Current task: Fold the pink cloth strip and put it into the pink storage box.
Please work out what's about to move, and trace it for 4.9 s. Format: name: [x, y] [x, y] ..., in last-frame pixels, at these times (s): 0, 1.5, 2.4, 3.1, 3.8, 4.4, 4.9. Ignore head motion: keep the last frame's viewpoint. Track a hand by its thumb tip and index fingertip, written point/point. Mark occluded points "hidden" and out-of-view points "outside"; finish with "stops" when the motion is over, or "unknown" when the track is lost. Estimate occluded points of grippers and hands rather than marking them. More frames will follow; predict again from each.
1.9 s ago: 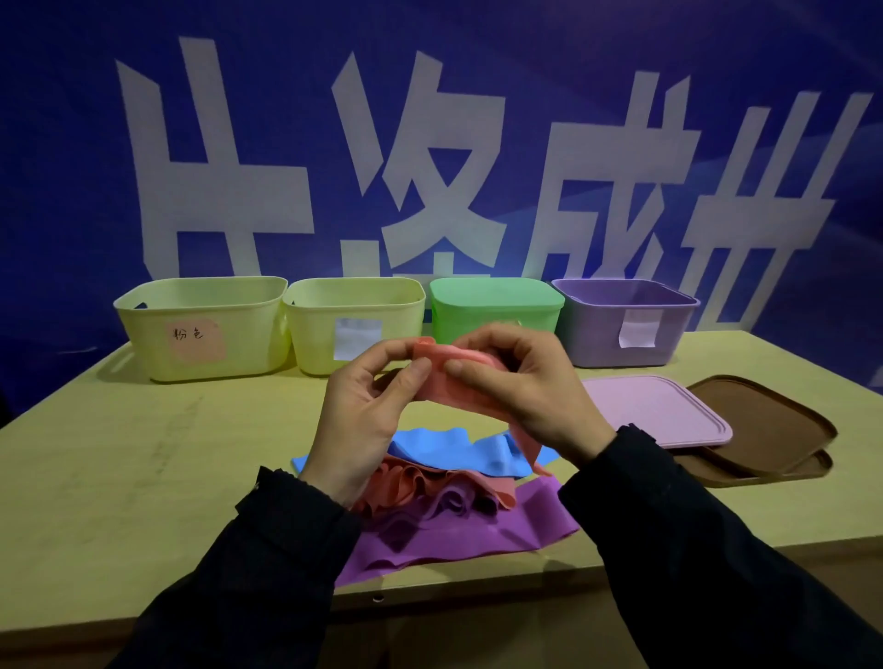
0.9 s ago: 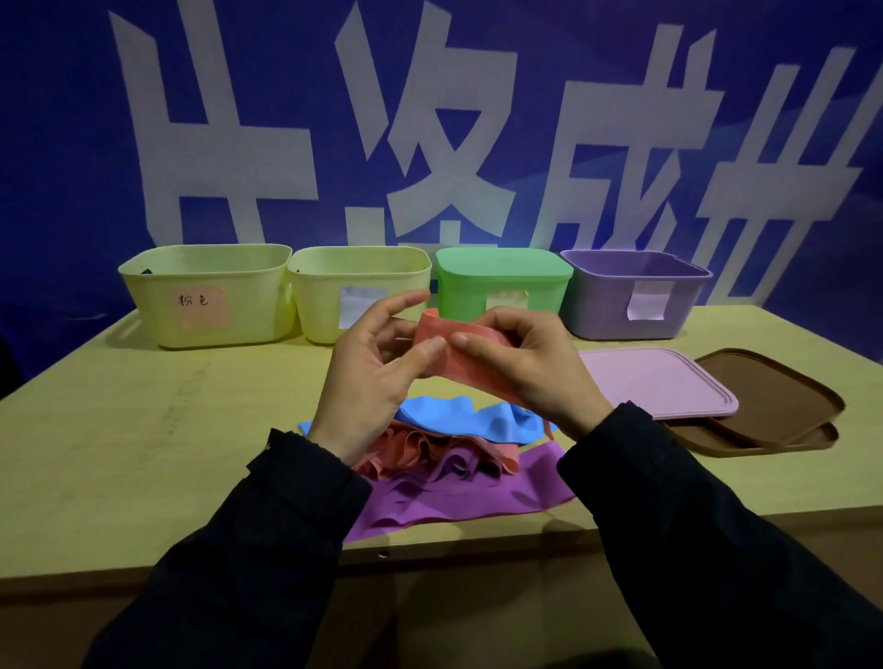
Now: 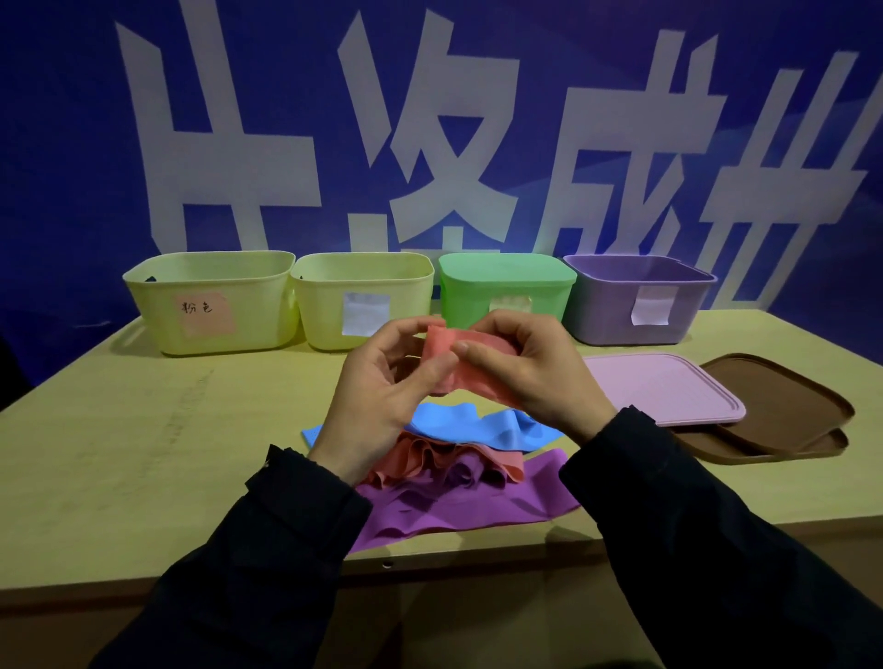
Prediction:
left hand: [446, 351]/[443, 325] [412, 354]/[414, 333] [432, 342]/[426, 320] [441, 342]/[427, 331] [442, 352]/[435, 341] [436, 351]/[429, 346] [428, 345]/[419, 322]
right hand: [454, 345]/[468, 359] [500, 350]/[497, 352] [477, 351]/[480, 356] [469, 351]/[471, 350] [456, 353]/[457, 352] [467, 345]/[458, 352] [456, 345]/[451, 347]

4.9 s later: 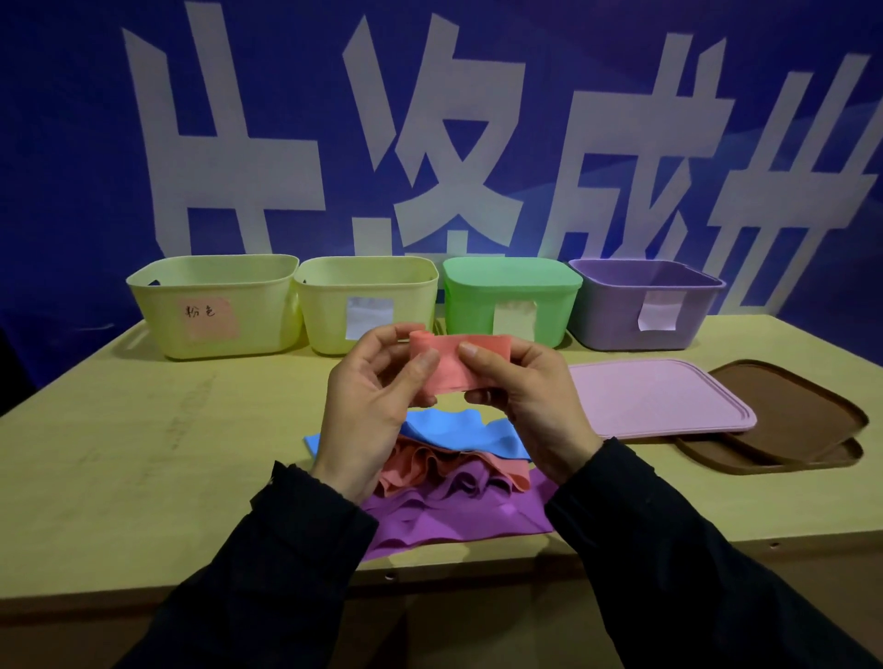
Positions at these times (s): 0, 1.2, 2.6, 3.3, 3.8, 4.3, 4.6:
pink cloth strip: [454, 361] [439, 363] [428, 363] [430, 353] [427, 351] [312, 303] [227, 285]
left hand: [433, 352]/[423, 329] [431, 355]/[419, 342] [417, 353]/[426, 322] [421, 349]/[434, 337] [409, 353]/[415, 343] [297, 299]/[297, 289] [213, 284]/[205, 281]
right hand: [461, 352]/[456, 354] [457, 356]/[451, 355] [434, 364]/[447, 355] [431, 370]/[445, 364] [438, 363]/[441, 337] [326, 301]/[328, 297] [240, 284]/[245, 279]

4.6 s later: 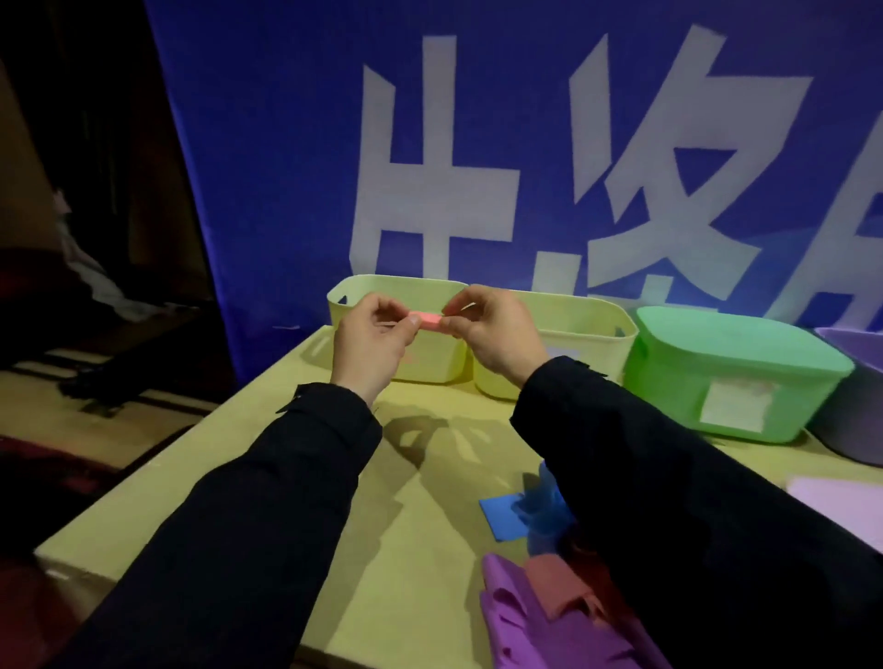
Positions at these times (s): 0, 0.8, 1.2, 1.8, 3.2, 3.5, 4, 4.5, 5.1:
pink cloth strip: hidden hidden hidden hidden [723, 496] [727, 520] [715, 526] [706, 536] [696, 527]
left hand: [415, 319]/[408, 316] [409, 295]/[409, 296] [516, 378]/[521, 379] [566, 594]/[549, 567] [704, 381]/[747, 377] [713, 391]/[732, 400] [684, 408]/[718, 406] [675, 421]/[697, 424] [654, 419]/[666, 415]
right hand: [438, 321]/[445, 318] [433, 301]/[431, 301] [522, 384]/[519, 388] [598, 477]/[592, 478] [745, 398]/[742, 385] [734, 403]/[732, 401] [725, 412]/[709, 404] [697, 424]/[691, 420] [688, 422]/[675, 410]

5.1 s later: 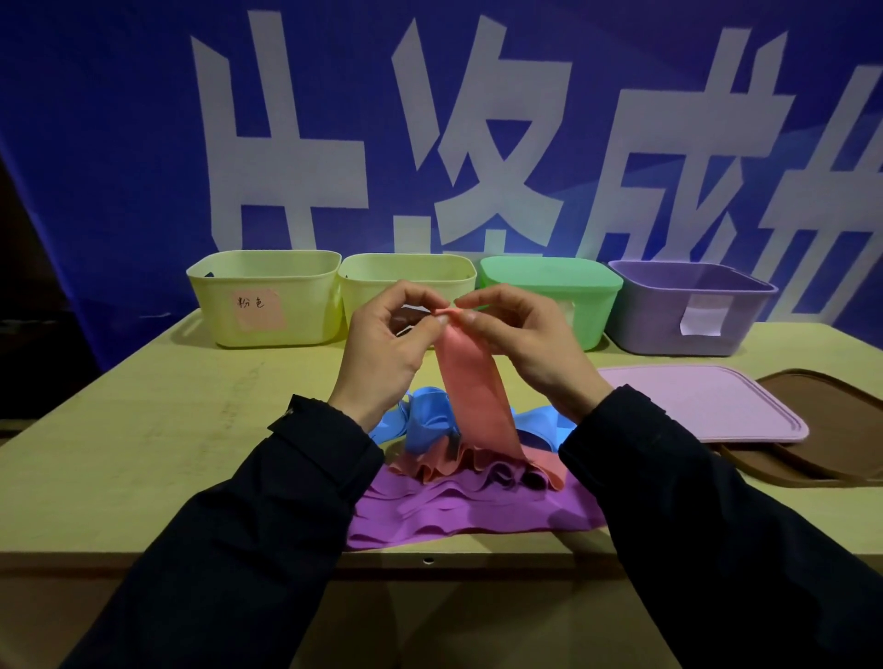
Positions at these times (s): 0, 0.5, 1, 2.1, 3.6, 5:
pink cloth strip: [475, 389] [483, 380] [491, 378] [467, 362] [468, 380] [462, 367]
left hand: [442, 318]/[444, 311] [449, 299]/[450, 328] [447, 329]/[465, 330] [456, 345]/[462, 331] [452, 355]/[441, 334] [427, 340]/[435, 317]
right hand: [463, 316]/[459, 311] [473, 313]/[477, 307] [469, 333]/[457, 320] [469, 351]/[446, 348] [463, 358]/[475, 372] [463, 355]/[482, 366]

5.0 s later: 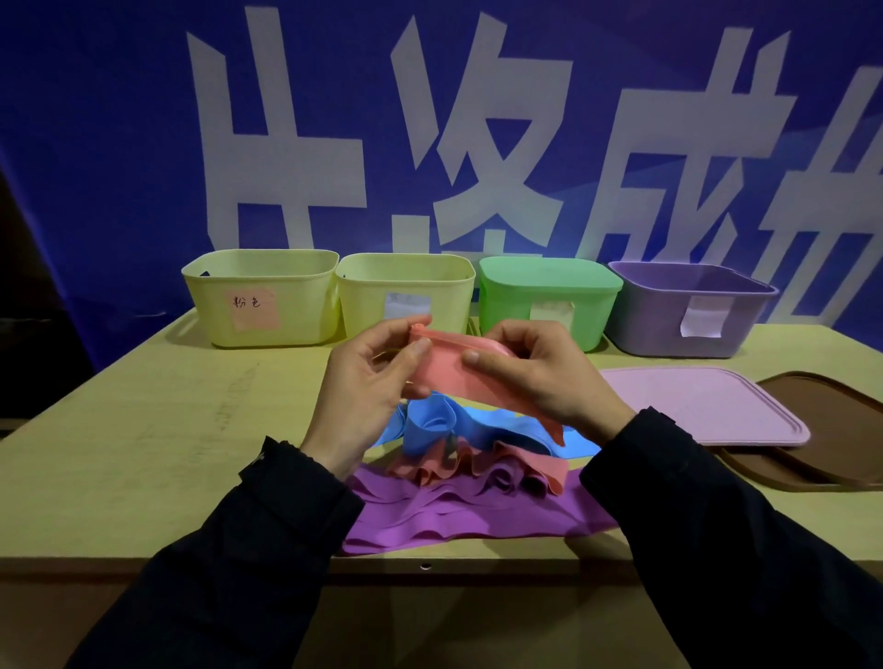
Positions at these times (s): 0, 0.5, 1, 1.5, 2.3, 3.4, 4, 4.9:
pink cloth strip: [461, 370] [455, 367] [454, 365] [459, 376] [458, 381] [456, 369] [443, 369] [443, 364]
left hand: [425, 342]/[433, 318] [414, 343]/[426, 319] [416, 340]/[425, 318] [417, 348]/[420, 333] [432, 354]/[427, 328] [424, 352]/[426, 336] [418, 347]/[429, 327] [423, 355]/[415, 340]
right hand: [461, 357]/[481, 369] [464, 370]/[480, 378] [465, 362]/[483, 373] [466, 380]/[486, 379] [459, 377]/[474, 380] [468, 363]/[473, 368] [455, 364]/[459, 369] [462, 351]/[465, 364]

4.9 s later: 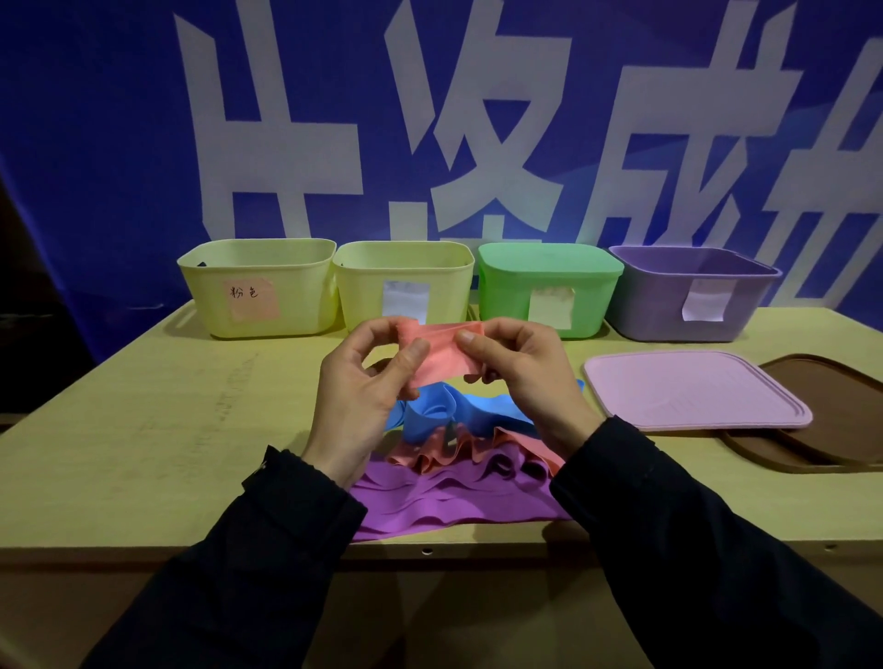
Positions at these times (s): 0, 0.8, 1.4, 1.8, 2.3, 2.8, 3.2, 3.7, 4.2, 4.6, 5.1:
pink cloth strip: [441, 350] [432, 348] [420, 344] [412, 339] [412, 340] [368, 334] [286, 297] [266, 250] hidden hidden hidden
left hand: [421, 341]/[413, 326] [432, 342]/[425, 320] [426, 344]/[420, 331] [415, 342]/[421, 329] [400, 338]/[402, 327] [352, 326]/[356, 320] [281, 297]/[282, 285] [255, 246]/[253, 243] [260, 252]/[263, 249] [353, 320]/[360, 323] [419, 383]/[421, 389]
right hand: [460, 337]/[463, 350] [439, 343]/[439, 351] [430, 349]/[442, 344] [423, 354]/[441, 351] [430, 350]/[441, 345] [383, 336]/[392, 338] [301, 299]/[323, 301] [279, 251]/[283, 252] [284, 255]/[285, 257] [365, 327]/[366, 327] [437, 386]/[432, 372]

